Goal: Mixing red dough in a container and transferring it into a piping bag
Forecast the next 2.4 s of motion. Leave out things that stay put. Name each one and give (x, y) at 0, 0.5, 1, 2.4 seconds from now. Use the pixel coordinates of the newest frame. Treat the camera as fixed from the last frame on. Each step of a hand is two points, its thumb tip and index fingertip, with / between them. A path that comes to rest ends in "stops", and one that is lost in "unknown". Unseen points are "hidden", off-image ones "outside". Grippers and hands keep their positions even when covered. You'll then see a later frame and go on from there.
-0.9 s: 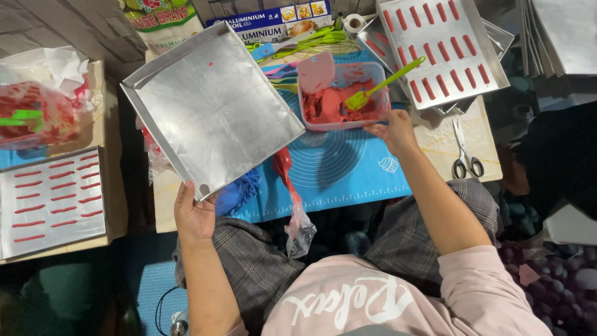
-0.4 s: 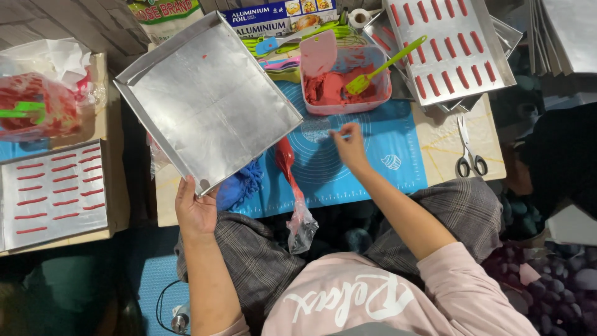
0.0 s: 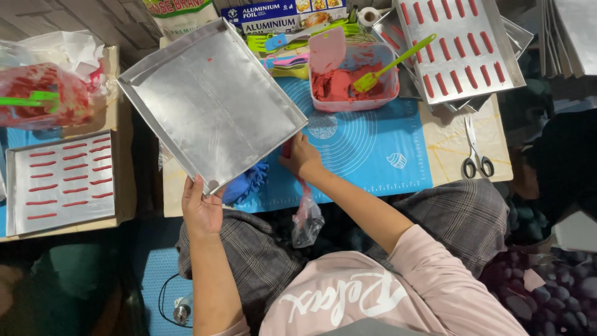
empty metal baking tray: (213, 105) (280, 162) (318, 173) (320, 172)
piping bag with red dough: (302, 182) (386, 148) (405, 133) (409, 137)
blue cloth: (245, 184) (245, 184) (245, 184) (281, 171)
left hand: (195, 177)/(195, 166) (279, 234)/(272, 213) (334, 234)/(321, 218) (273, 158)/(277, 144)
right hand: (278, 159)/(296, 140) (376, 150)/(376, 130) (398, 146)/(392, 124) (341, 147)/(342, 150)

